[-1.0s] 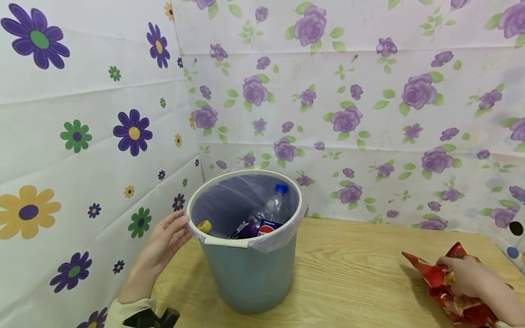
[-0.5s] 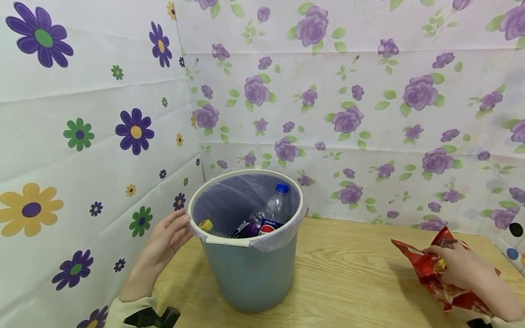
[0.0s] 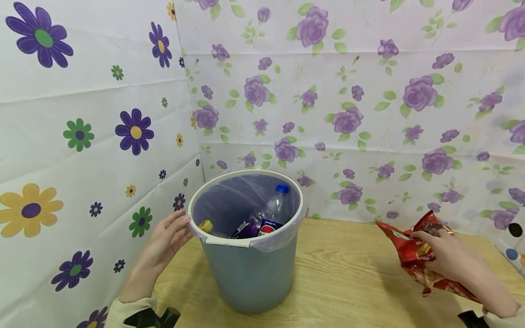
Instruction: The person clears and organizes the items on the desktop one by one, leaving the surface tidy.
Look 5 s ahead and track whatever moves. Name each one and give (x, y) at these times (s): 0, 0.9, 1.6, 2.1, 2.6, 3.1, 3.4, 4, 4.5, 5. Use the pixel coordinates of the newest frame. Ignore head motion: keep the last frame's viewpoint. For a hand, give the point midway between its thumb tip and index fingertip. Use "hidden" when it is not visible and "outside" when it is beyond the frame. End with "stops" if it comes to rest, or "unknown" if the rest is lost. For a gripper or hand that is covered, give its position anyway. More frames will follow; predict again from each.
red snack bag: (424, 255) (401, 233) (387, 223) (376, 213) (367, 206) (355, 192) (343, 188) (319, 179) (296, 175) (273, 173)
right hand: (407, 250) (387, 228) (375, 218) (364, 208) (355, 199) (344, 188) (335, 185) (312, 180) (292, 182) (272, 186)

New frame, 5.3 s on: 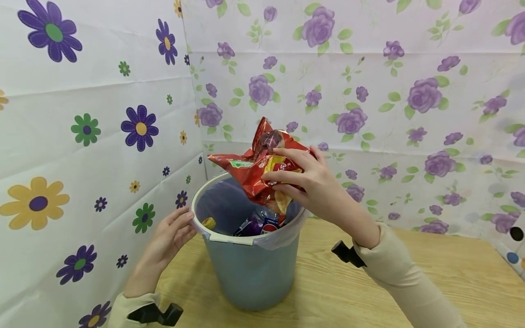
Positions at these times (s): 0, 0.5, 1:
red snack bag: (267, 169) (255, 174) (253, 177)
right hand: (267, 185) (255, 189) (250, 189)

